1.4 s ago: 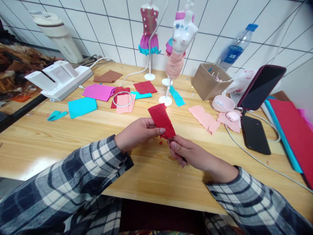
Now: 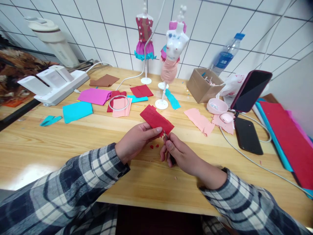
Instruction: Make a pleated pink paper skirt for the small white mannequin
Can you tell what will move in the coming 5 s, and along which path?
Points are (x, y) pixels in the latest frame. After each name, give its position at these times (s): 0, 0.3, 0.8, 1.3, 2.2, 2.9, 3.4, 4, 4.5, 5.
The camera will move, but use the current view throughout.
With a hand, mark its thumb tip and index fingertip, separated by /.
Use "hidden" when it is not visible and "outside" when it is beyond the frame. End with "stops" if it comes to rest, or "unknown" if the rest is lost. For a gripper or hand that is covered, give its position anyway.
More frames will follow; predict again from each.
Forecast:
left hand: (165, 129)/(166, 131) (163, 126)/(162, 127) (163, 132)/(166, 132) (164, 135)/(166, 134) (161, 127)/(161, 126) (166, 130)/(167, 128) (163, 127)/(164, 127) (163, 131)/(166, 129) (164, 134)/(167, 132) (164, 134)/(167, 132)
right hand: (164, 140)/(163, 145) (163, 142)/(165, 149) (166, 143)/(167, 151) (165, 144)/(165, 151) (165, 143)/(168, 152) (165, 139)/(164, 144) (164, 141)/(165, 147) (167, 141)/(166, 147) (167, 142)/(166, 148) (166, 143)/(168, 149)

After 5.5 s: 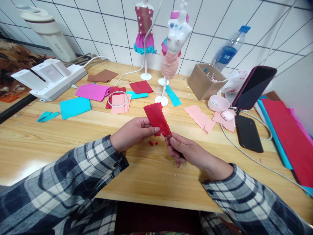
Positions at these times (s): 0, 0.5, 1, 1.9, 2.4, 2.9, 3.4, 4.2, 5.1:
black thread snips: (174, 146) (173, 145) (173, 144) (174, 144) (174, 144) (175, 146) (175, 140) (184, 131) (180, 133)
left hand: (164, 130)/(167, 129) (163, 131)/(167, 129) (164, 131)/(166, 129) (163, 130)/(165, 128) (163, 130)/(165, 128) (162, 127)/(163, 127) (163, 125)/(164, 124) (168, 136)/(167, 135) (166, 133)/(165, 134)
right hand: (168, 138)/(167, 146) (167, 139)/(168, 146) (168, 138)/(170, 147) (169, 137)/(171, 146) (169, 137)/(170, 146) (170, 138)/(170, 148) (161, 145)/(165, 146) (168, 135)/(170, 136) (164, 137)/(169, 138)

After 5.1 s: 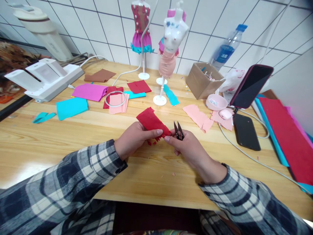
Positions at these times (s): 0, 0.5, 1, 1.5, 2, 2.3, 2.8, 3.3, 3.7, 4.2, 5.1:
red crepe paper piece with jagged edge: (153, 123) (152, 122) (154, 125) (154, 125) (150, 122) (154, 126) (158, 128) (155, 125) stops
black thread snips: (179, 132) (184, 132) (171, 143) (170, 142) (173, 144) (181, 131) (178, 134) (172, 142) stops
right hand: (162, 137)/(168, 138) (181, 124)/(176, 136) (169, 136)/(169, 152) (168, 135)/(168, 149) (172, 133)/(167, 150) (171, 135)/(168, 135) (165, 140)/(165, 140) (170, 135)/(173, 153) (167, 135)/(170, 151) (167, 137)/(171, 151) (166, 137)/(176, 149)

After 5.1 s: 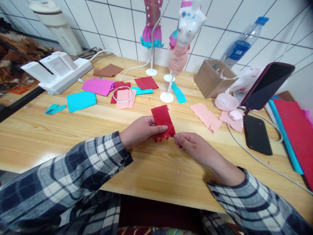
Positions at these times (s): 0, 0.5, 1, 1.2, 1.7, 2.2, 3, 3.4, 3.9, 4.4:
red crepe paper piece with jagged edge: (163, 121) (159, 116) (162, 116) (158, 112) (159, 113) stops
black thread snips: (176, 138) (181, 136) (185, 131) (175, 131) (173, 140) (172, 140) (173, 140) (178, 140) (178, 142) (179, 144)
left hand: (172, 128)/(171, 132) (168, 120)/(167, 122) (172, 123)/(172, 121) (166, 116)/(166, 117) (168, 117)/(166, 118) (169, 118)/(167, 119) (170, 120)/(169, 121) (167, 119)/(166, 120) stops
right hand: (173, 134)/(182, 147) (169, 137)/(174, 145) (169, 136)/(173, 138) (172, 130)/(171, 140) (170, 132)/(167, 140) (167, 134)/(167, 141) (168, 134)/(167, 140) (176, 131)/(172, 144) stops

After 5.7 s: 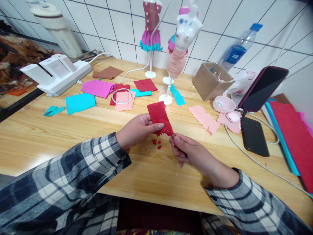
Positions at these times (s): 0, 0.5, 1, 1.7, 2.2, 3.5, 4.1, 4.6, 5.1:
red crepe paper piece with jagged edge: (160, 118) (160, 118) (160, 119) (161, 120) (161, 121) (158, 125) (157, 122) (157, 123) (153, 117)
black thread snips: (177, 144) (177, 144) (178, 144) (177, 144) (177, 143) (184, 134) (172, 139) stops
left hand: (169, 126)/(169, 125) (169, 127)/(168, 128) (169, 128)/(169, 127) (170, 129)/(168, 130) (169, 129)/(170, 128) (172, 133)/(172, 128) (170, 125)/(170, 131) (170, 126)/(169, 131) (165, 123)/(162, 122)
right hand: (172, 137)/(175, 148) (172, 136)/(177, 148) (172, 137)/(178, 147) (173, 136)/(177, 147) (171, 138)/(179, 148) (172, 136)/(173, 135) (168, 137)/(166, 140) (168, 136)/(164, 138) (172, 140)/(173, 148)

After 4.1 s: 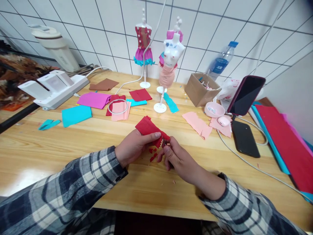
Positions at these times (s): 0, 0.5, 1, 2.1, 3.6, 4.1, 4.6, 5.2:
red crepe paper piece with jagged edge: (152, 131) (152, 132) (148, 127) (152, 137) (141, 122) (128, 111) (130, 112) (131, 114)
black thread snips: (167, 146) (167, 145) (167, 147) (169, 150) (170, 148) (187, 140) (143, 133) (143, 133)
small red paper scraps: (153, 154) (153, 154) (153, 154) (153, 154) (153, 154) (153, 154) (164, 146) hidden
left hand: (163, 134)/(164, 139) (164, 134)/(164, 139) (159, 132)/(157, 131) (161, 147)/(161, 144) (149, 122)/(148, 120) (138, 111)/(135, 114) (139, 113)/(137, 117) (139, 114)/(138, 117)
right hand: (163, 145)/(161, 148) (163, 144)/(160, 146) (167, 147)/(169, 156) (166, 146)/(170, 158) (169, 148)/(163, 143) (187, 140)/(184, 130) (144, 169)/(134, 151) (167, 160)/(153, 154)

